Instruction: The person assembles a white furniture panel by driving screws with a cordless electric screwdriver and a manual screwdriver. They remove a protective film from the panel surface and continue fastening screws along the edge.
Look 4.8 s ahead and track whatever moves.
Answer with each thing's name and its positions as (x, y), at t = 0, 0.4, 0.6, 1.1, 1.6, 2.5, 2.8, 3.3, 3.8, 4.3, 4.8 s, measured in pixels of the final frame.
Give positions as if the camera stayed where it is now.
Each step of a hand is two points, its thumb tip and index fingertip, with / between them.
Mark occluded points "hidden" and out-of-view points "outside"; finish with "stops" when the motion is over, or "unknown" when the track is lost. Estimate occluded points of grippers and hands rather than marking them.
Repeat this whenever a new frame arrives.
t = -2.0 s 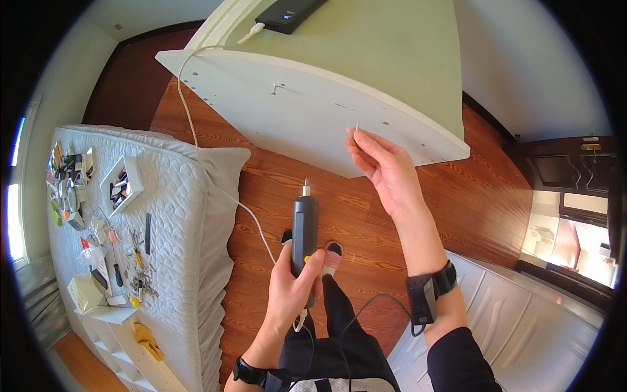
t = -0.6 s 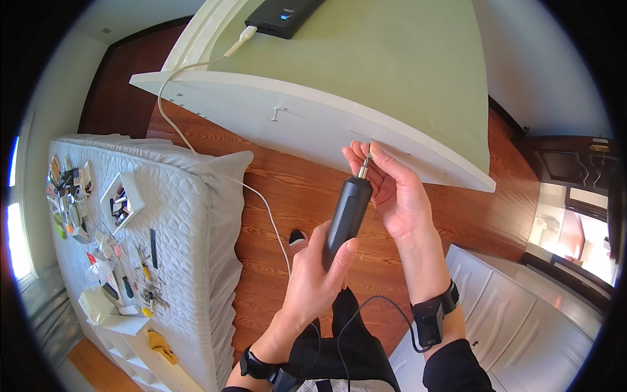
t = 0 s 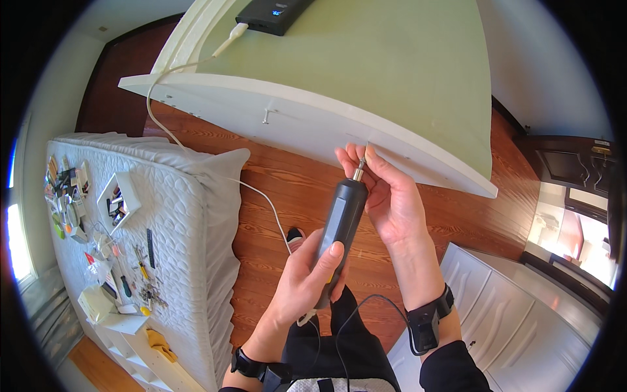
black electric screwdriver: (341, 225) (350, 224) (349, 228) (370, 243) (367, 238) (372, 233) (378, 241) (376, 240) (371, 248) (378, 237) (356, 234)
left hand: (340, 242)/(345, 248) (358, 252)/(355, 241) (356, 256)/(344, 238) (381, 269)/(360, 242) (384, 267)/(363, 242) (390, 266)/(365, 239) (390, 264)/(367, 239) (381, 261)/(374, 244) (378, 257)/(375, 250) (388, 261)/(355, 225) (363, 263)/(337, 232)
right hand: (374, 147)/(356, 150) (374, 153)/(360, 157) (379, 160)/(365, 165) (397, 170)/(380, 170) (397, 168)/(359, 169) (411, 160)/(367, 188) (413, 188)/(386, 191) (424, 179)/(382, 127) (434, 204)/(380, 137) (440, 206)/(386, 139) (448, 163)/(419, 123)

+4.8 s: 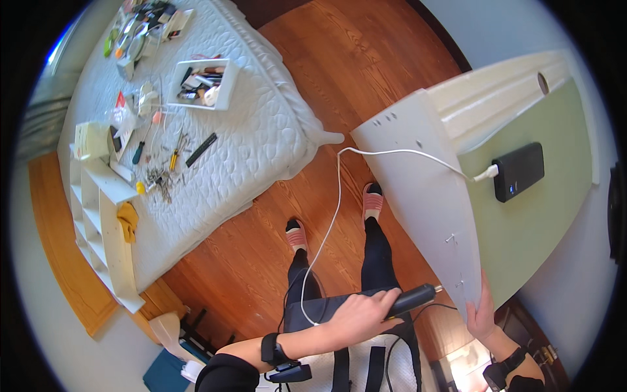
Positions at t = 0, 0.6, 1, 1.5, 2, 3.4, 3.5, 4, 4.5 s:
black electric screwdriver: (404, 301) (262, 227) (404, 303) (417, 302) (416, 307) stops
left hand: (395, 318)/(394, 291) (273, 260)/(271, 227) (396, 324)/(396, 301) (405, 320)/(403, 299) (405, 325)/(402, 308) (405, 314)/(405, 312) (406, 314)/(405, 312) (410, 315)/(405, 313) (409, 320)/(403, 305)
right hand: (468, 301)/(476, 272) (479, 291)/(500, 270) (466, 292)/(482, 270) (462, 294)/(474, 273) (456, 296)/(468, 272) (459, 297)/(468, 271) (460, 296)/(469, 271) (460, 297)/(470, 274) (458, 300)/(468, 276)

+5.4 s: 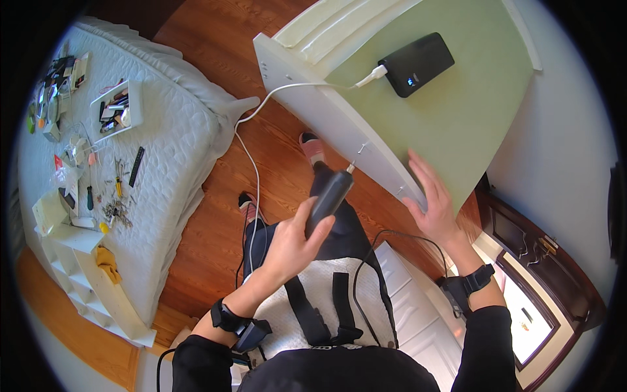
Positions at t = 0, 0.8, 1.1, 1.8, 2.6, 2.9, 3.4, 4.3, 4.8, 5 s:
black electric screwdriver: (328, 201) (327, 209) (164, 180) (146, 164) stops
blue-handled manual screwdriver: (90, 198) (90, 198) (90, 198) (90, 198) (98, 205) (244, 234) (345, 253) (341, 246) (350, 245) (353, 242)
left hand: (333, 222)/(319, 204) (328, 226)/(315, 208) (182, 179)/(176, 183) (114, 215)/(109, 216) (106, 202)/(106, 202) (246, 238)/(257, 224) (345, 255)/(344, 238) (336, 239)/(350, 232) (355, 250)/(362, 244) (357, 253)/(353, 226)
right hand: (406, 192)/(411, 161) (408, 198)/(411, 168) (418, 199)/(420, 173) (441, 203)/(447, 181) (431, 205)/(445, 173) (418, 195)/(424, 166) (413, 200)/(420, 186) (416, 205)/(420, 184) (414, 209)/(413, 183) (416, 209)/(415, 183)

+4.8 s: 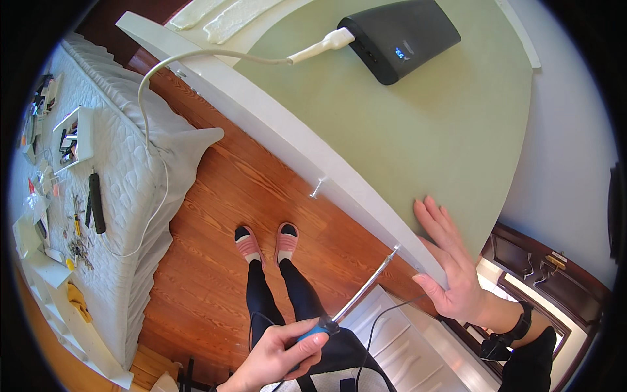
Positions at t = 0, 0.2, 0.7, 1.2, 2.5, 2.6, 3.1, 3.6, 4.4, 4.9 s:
blue-handled manual screwdriver: (313, 337) (315, 337) (296, 353) (310, 347) (312, 346) (303, 348) (297, 344) (300, 358) (317, 347) (305, 332)
left hand: (325, 335)/(338, 321) (329, 339)/(320, 304) (290, 322)/(319, 343) (307, 336)/(315, 344) (332, 350)/(319, 330) (324, 347)/(321, 333) (312, 362)/(311, 365) (322, 344)/(332, 350) (334, 359)/(316, 338) (321, 337)/(313, 333)
right hand: (415, 274)/(412, 235) (417, 271)/(416, 233) (345, 321)/(297, 326) (344, 325)/(293, 335) (326, 309)/(322, 330) (333, 300)/(323, 330) (316, 321)/(332, 339) (352, 283)/(344, 319) (353, 287)/(345, 317) (445, 252)/(460, 231)

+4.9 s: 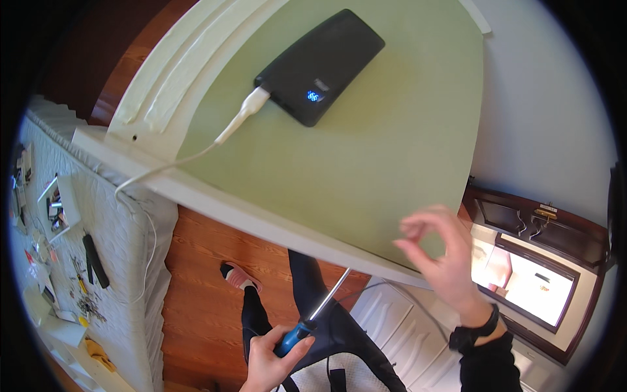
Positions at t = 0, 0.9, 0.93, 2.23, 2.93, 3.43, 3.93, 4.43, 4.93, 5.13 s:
blue-handled manual screwdriver: (294, 338) (291, 351) (291, 352) (299, 353) (270, 353) outside outside (139, 317) (124, 309) (122, 311)
black power bank: (319, 67) (319, 67) (319, 67) (319, 67) (319, 67) (303, 72) (370, 129) (125, 223) (103, 216) (103, 216)
white charging cable: (118, 191) (118, 191) (118, 191) (118, 191) (118, 191) (118, 191) (84, 246) (132, 301) (109, 295) (109, 295)
left hand: (312, 339)/(306, 337) (310, 346)/(307, 348) (310, 346)/(308, 349) (317, 344)/(315, 347) (290, 360)/(268, 366) outside (110, 391)/outside (139, 316)/(140, 321) (111, 301)/(110, 303) (86, 282)/(91, 281)
right hand: (403, 247)/(411, 228) (382, 244)/(380, 214) (380, 246)/(379, 216) (374, 238)/(375, 227) (440, 263)/(443, 243) (315, 81)/(275, 52) (365, 192)/(389, 98) (124, 230)/(119, 233) (127, 285)/(111, 263) (252, 357)/(239, 334)

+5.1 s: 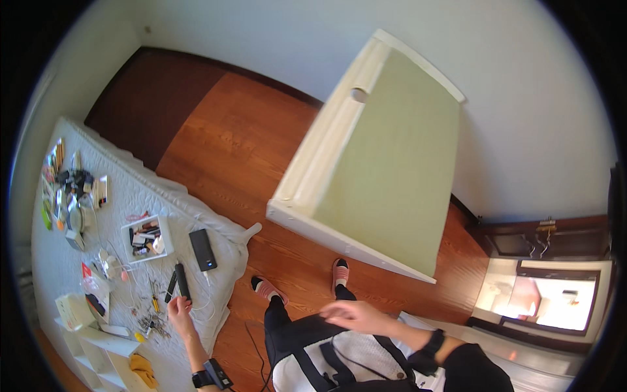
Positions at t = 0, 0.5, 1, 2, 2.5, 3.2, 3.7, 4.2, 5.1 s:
green desk mat: (400, 162) (405, 166) (406, 164) (388, 156) (402, 152) (413, 148) (409, 149) (408, 148) (401, 143)
left hand: (178, 296)/(181, 296) (402, 238)/(396, 247) (395, 232)/(392, 246) (315, 197)/(297, 197) (342, 201)/(337, 212) (387, 197)/(387, 205) (382, 201)/(379, 207) (350, 213)/(325, 213) (337, 206)/(308, 215)
right hand: (331, 320)/(322, 310) (421, 265)/(417, 276) (419, 251)/(423, 268) (368, 233)/(359, 213) (369, 231)/(357, 208) (379, 238)/(369, 218) (379, 235)/(373, 232) (358, 202)/(351, 203) (370, 198)/(355, 204)

